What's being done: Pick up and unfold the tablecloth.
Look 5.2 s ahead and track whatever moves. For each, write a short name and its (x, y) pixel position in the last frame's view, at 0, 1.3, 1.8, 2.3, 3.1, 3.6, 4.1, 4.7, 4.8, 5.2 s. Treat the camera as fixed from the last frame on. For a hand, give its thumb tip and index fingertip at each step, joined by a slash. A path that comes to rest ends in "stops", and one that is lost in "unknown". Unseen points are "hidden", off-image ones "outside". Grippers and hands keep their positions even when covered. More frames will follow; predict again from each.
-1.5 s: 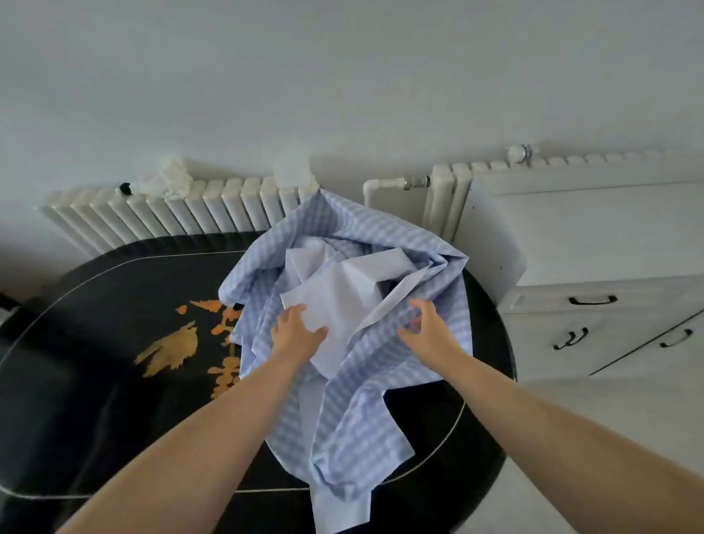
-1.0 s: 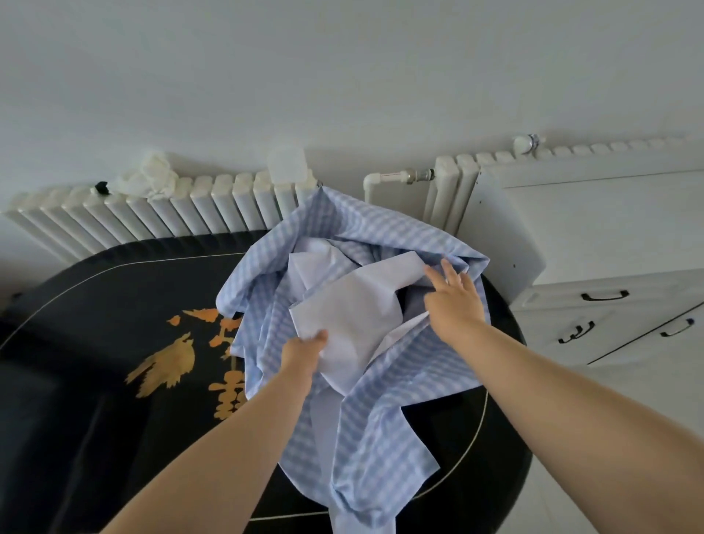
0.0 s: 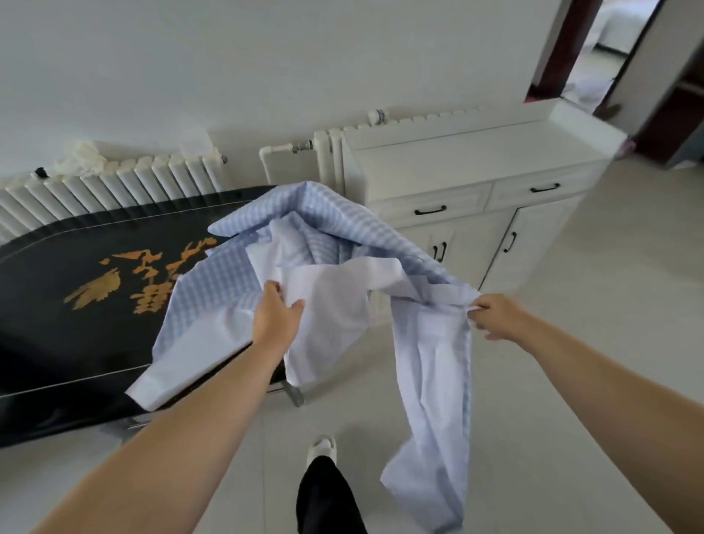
blue and white checked tablecloth: (336, 292) (513, 517) outside outside (474, 408) (409, 375) (445, 465) (425, 412) (423, 397) (395, 425)
left hand: (302, 299)/(284, 288) (572, 505)/(546, 484) (529, 416)/(500, 417) (465, 411)/(442, 390) (509, 300)/(495, 277) (360, 189)/(353, 191) (467, 307)/(451, 300) (370, 220)/(364, 196) (386, 215)/(398, 212) (409, 228)/(418, 230)
right hand: (474, 317)/(472, 326) outside (637, 464)/(651, 397) (614, 355)/(633, 375) (488, 264)/(502, 275) (528, 400)/(542, 407) (461, 290)/(467, 287) (518, 318)/(530, 341) (522, 287)/(522, 304) (423, 268)/(402, 330)

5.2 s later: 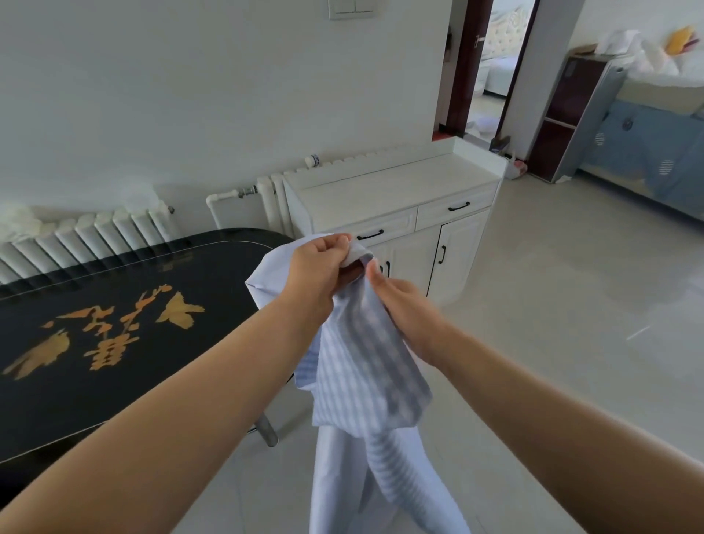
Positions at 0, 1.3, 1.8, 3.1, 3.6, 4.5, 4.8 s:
blue and white checked tablecloth: (357, 380) (353, 406) (364, 391) (331, 407) (322, 415) stops
left hand: (348, 241)/(355, 242) (345, 291)/(323, 303) (346, 304)/(336, 302) (315, 286)/(322, 282) (315, 282)/(319, 283) (302, 279)/(303, 272) (312, 280)/(313, 273)
right hand: (359, 263)/(353, 313) (404, 313)/(393, 314) (359, 294)/(363, 291) (335, 260)/(298, 286) (308, 288)/(295, 278) (306, 285)/(310, 290) (315, 285)/(321, 300)

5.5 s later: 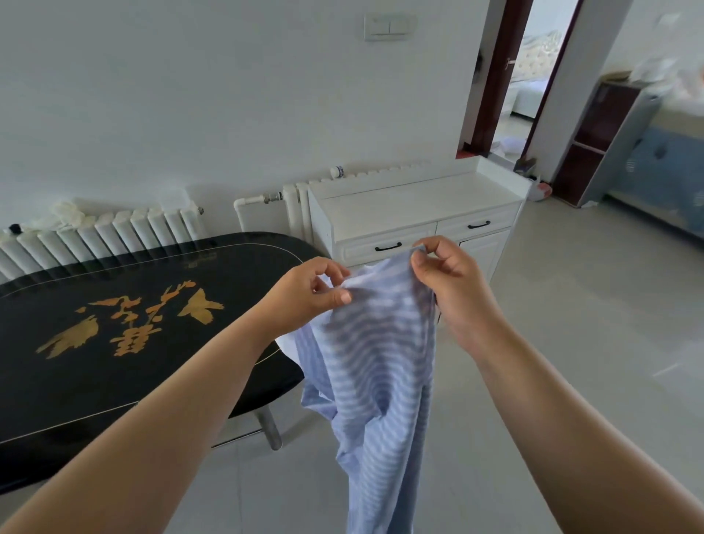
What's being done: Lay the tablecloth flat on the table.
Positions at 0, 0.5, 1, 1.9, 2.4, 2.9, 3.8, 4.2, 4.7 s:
blue and white checked tablecloth: (376, 380) (422, 368) (374, 367) (379, 359) (357, 360) (337, 375) (333, 374) (333, 383) (322, 422)
left hand: (351, 295)/(341, 289) (354, 298)/(334, 317) (356, 289)/(324, 304) (285, 290)/(295, 301) (274, 239)/(260, 260) (259, 253)/(257, 262) (256, 274)/(251, 286) (257, 255)/(254, 274) (319, 272)/(314, 285)
right hand: (409, 255)/(411, 259) (476, 203)/(476, 206) (490, 203)/(486, 204) (494, 152)/(486, 157) (517, 169)/(513, 168) (485, 192)/(480, 196) (466, 204)/(463, 206) (435, 216)/(433, 220) (326, 295)/(320, 298)

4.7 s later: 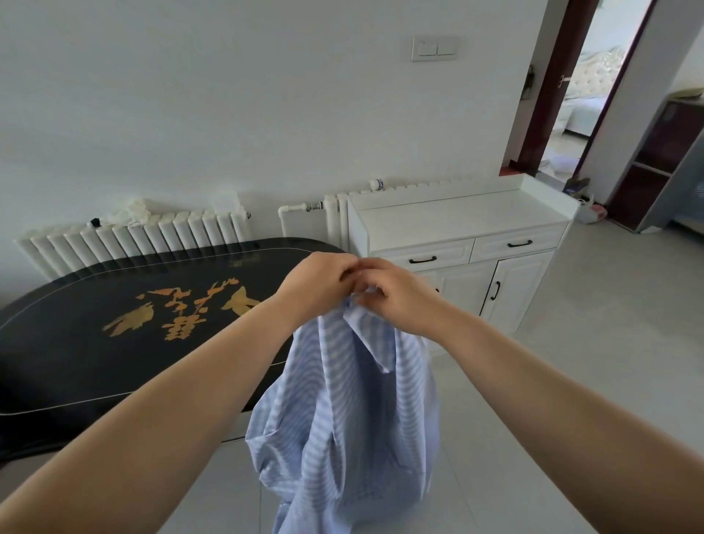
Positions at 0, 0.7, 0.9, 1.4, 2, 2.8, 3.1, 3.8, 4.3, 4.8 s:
blue and white checked tablecloth: (347, 413) (378, 377) (385, 371) (410, 358) (398, 383) (392, 383) (379, 388) (409, 395) (403, 391) (413, 385)
left hand: (353, 274)/(348, 286) (333, 357)/(335, 361) (346, 327)/(336, 294) (331, 307)/(339, 315) (319, 307)/(337, 304) (329, 321)/(345, 296) (405, 248)/(415, 244) (350, 350)/(358, 361) (377, 366)/(357, 381) (367, 365)/(347, 376)
right hand: (359, 295)/(353, 297) (424, 203)/(424, 214) (416, 210)/(415, 218) (479, 201)/(480, 215) (493, 231)/(499, 251) (441, 246)/(442, 253) (433, 262)/(433, 269) (462, 226)/(460, 239) (440, 226)/(446, 250) (463, 231)/(471, 256)

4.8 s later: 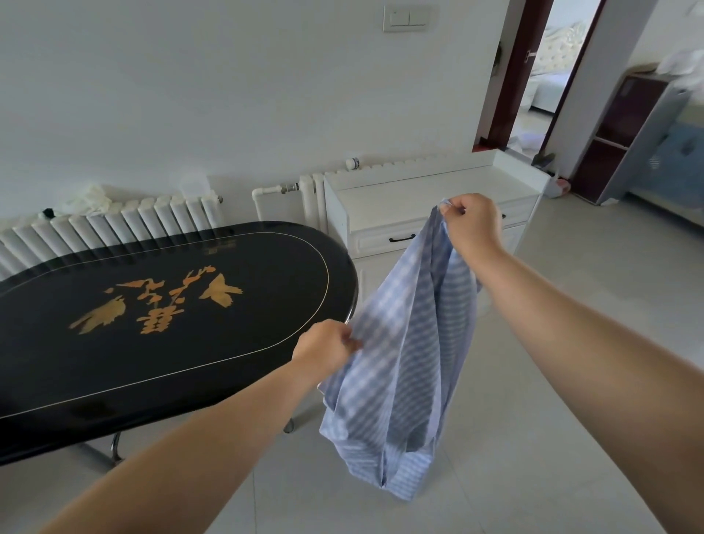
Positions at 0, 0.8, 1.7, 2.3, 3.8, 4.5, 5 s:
blue and white checked tablecloth: (405, 358) (375, 345) (379, 348) (389, 368) (400, 341) (400, 327) (423, 327)
left hand: (358, 342)/(339, 354) (287, 215)/(292, 229) (341, 236)/(340, 246) (379, 277)/(361, 271) (329, 231)/(300, 200) (334, 161)/(319, 148) (318, 243)/(300, 239)
right hand: (447, 204)/(455, 229) (482, 228)/(475, 234) (409, 262)/(414, 275) (417, 249)/(410, 255) (468, 224)/(457, 230) (489, 191)/(481, 208) (478, 209)/(478, 221)

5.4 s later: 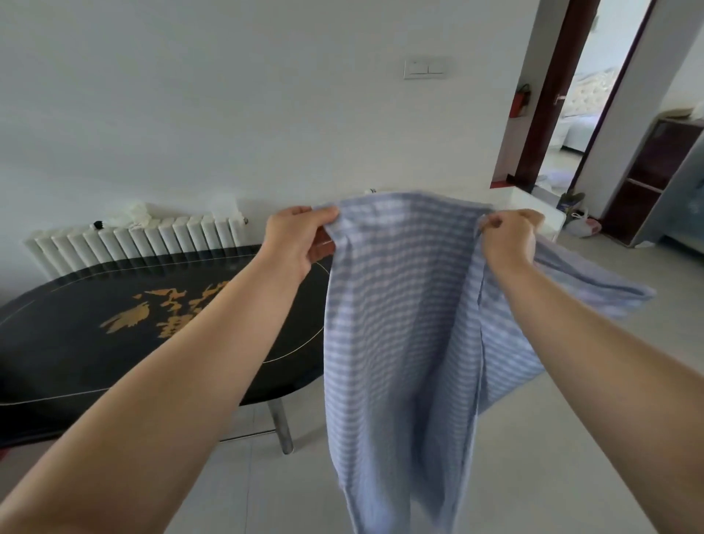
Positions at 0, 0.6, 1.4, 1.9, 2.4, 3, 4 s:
blue and white checked tablecloth: (416, 341) (392, 400) (369, 399) (354, 396) (346, 392) (357, 362) (363, 336)
left hand: (340, 212)/(329, 212) (403, 266)/(408, 273) (373, 278)/(381, 260) (372, 283)/(375, 279) (370, 276)/(368, 280) (334, 327)/(328, 316) (266, 304)/(256, 298)
right hand: (492, 226)/(478, 231) (411, 254)/(407, 266) (390, 274)/(383, 273) (380, 283)/(372, 283) (361, 281)/(367, 280) (393, 239)/(390, 246) (470, 227)/(469, 235)

